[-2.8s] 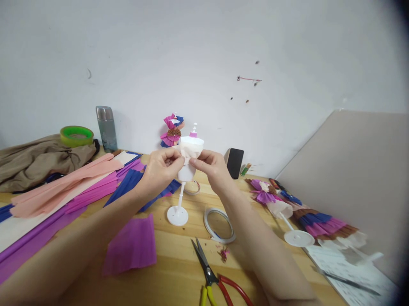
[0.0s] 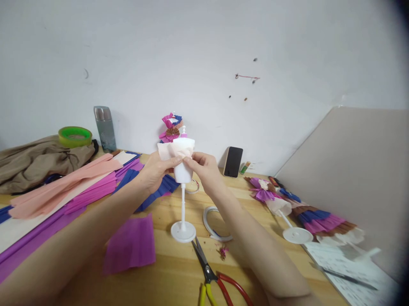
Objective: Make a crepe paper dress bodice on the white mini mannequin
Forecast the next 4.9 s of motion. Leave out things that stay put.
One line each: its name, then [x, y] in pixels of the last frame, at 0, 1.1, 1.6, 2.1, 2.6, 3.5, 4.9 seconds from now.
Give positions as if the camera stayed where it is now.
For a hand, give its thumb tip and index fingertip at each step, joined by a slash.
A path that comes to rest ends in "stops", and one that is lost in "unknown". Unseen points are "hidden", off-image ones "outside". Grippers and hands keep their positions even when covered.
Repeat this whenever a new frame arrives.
white mini mannequin on stand: [183, 177] [186, 176] [184, 182] [186, 186] [186, 180] [189, 177] [191, 182]
pale cream crepe paper strip: [175, 150] [179, 152] [179, 155] [183, 157] [191, 154] [193, 159] [200, 154]
left hand: [187, 158]/[185, 153] [178, 154]/[183, 154] [183, 163]/[181, 160] [187, 168]/[182, 160] [181, 155]/[176, 157] [199, 168]/[194, 162] [193, 159]/[195, 160]
right hand: [182, 157]/[183, 163] [182, 159]/[182, 160] [184, 162]/[182, 164] [189, 166]/[183, 169] [189, 163]/[188, 163] [187, 166]/[185, 165] [211, 162]/[215, 166]

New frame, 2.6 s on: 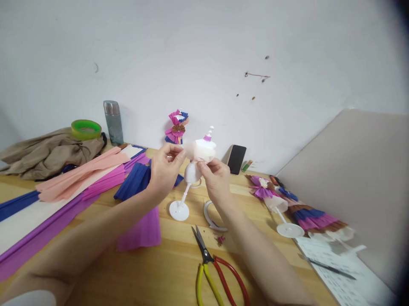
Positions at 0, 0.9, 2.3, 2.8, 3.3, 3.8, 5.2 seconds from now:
pale cream crepe paper strip: [197, 152] [199, 157] [206, 154] [206, 156] [206, 157] stops
left hand: [188, 153]/[183, 154] [204, 166]/[200, 160] [199, 157]/[200, 158] [202, 160]/[202, 159] [203, 162]/[201, 162] [202, 162]/[199, 163] [208, 169]/[199, 164]
right hand: [195, 161]/[194, 160] [193, 163]/[191, 162] [216, 161]/[219, 165] [205, 162]/[211, 166] [204, 163]/[210, 166] [203, 163]/[213, 169] [204, 164]/[214, 167]

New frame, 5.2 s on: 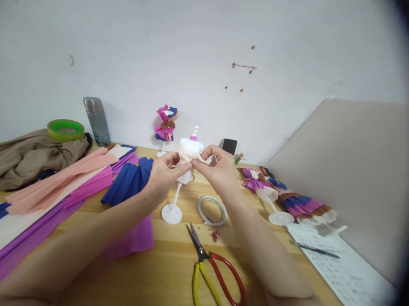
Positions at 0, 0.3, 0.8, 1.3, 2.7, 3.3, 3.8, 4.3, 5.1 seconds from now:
left hand: [197, 165]/[189, 161] [197, 165]/[189, 161] [196, 165]/[189, 162] [189, 156]/[181, 153] [192, 158]/[189, 160] [186, 156]/[190, 160] [184, 154]/[185, 157] [183, 155]/[187, 156] [184, 163]/[190, 160]
right hand: [193, 160]/[204, 163] [197, 158]/[202, 161] [205, 153]/[204, 152] [190, 158]/[193, 158] [201, 149]/[207, 155] [198, 155]/[203, 158] [199, 155]/[206, 160] [199, 153]/[207, 161] [191, 161]/[192, 162]

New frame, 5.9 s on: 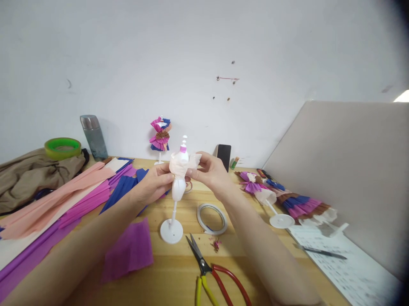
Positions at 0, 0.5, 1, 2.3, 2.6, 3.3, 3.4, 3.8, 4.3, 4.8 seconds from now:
white mini mannequin on stand: [178, 190] [177, 191] [178, 191] [177, 180] [174, 180] [178, 186] [179, 186] [174, 182] [177, 185] [170, 190]
pale cream crepe paper strip: [183, 165] [183, 165] [183, 164] [176, 161] [172, 161] [177, 162] [178, 160] [176, 160] [183, 168] [171, 172]
left hand: [178, 177]/[186, 175] [175, 175]/[185, 174] [178, 176]/[185, 176] [183, 170]/[177, 162] [183, 171]/[174, 161] [184, 173]/[180, 166] [184, 172]/[180, 164] [180, 170]/[172, 155] [173, 182]/[174, 143] [165, 178]/[168, 163]
right hand: [183, 172]/[188, 164] [185, 169]/[188, 166] [182, 167]/[190, 168] [181, 169]/[179, 159] [179, 175]/[172, 161] [181, 172]/[185, 166] [186, 168]/[186, 163] [178, 179]/[178, 165] [170, 195]/[167, 179] [163, 202]/[164, 190]

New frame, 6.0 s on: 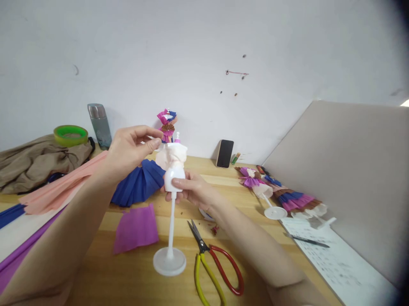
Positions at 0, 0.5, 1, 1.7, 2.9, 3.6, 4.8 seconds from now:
white mini mannequin on stand: [174, 184] [175, 221] [178, 231] [191, 215] [183, 188] [182, 219] [176, 198]
pale cream crepe paper strip: [171, 155] [172, 190] [175, 201] [190, 182] [184, 174] [198, 185] [175, 174]
left hand: [164, 141]/[164, 138] [176, 166]/[172, 170] [176, 194]/[170, 201] [174, 184]/[176, 180] [191, 195]/[190, 180] [181, 196]/[185, 192] [167, 179]/[186, 181]
right hand: [171, 182]/[166, 183] [170, 218]/[168, 219] [171, 233]/[173, 231] [187, 223]/[184, 208] [175, 194]/[182, 192] [188, 196]/[190, 190] [170, 209]/[183, 198]

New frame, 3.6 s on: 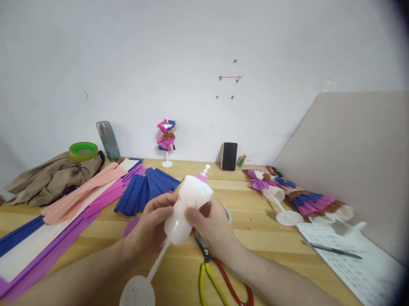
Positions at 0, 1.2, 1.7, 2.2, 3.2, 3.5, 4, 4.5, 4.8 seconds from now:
white mini mannequin on stand: [178, 229] [175, 207] [172, 210] [180, 223] [179, 232] [180, 232] [181, 233] [178, 232] [179, 235]
pale cream crepe paper strip: [193, 194] [172, 184] [174, 186] [183, 190] [179, 199] [179, 201] [177, 198] [178, 199] [180, 201]
left hand: [176, 205]/[180, 201] [163, 189]/[184, 190] [176, 189]/[180, 195] [185, 197]/[190, 204] [187, 207]/[191, 212] [187, 213]/[191, 215] [190, 221]/[193, 213] [187, 210]/[192, 211] [190, 221]/[192, 215]
right hand: [181, 205]/[187, 199] [170, 219]/[183, 207] [184, 201]/[189, 204] [193, 190]/[200, 197] [179, 199]/[187, 204] [183, 201]/[183, 199] [189, 209]/[174, 207] [189, 205]/[184, 204] [183, 208]/[188, 211]

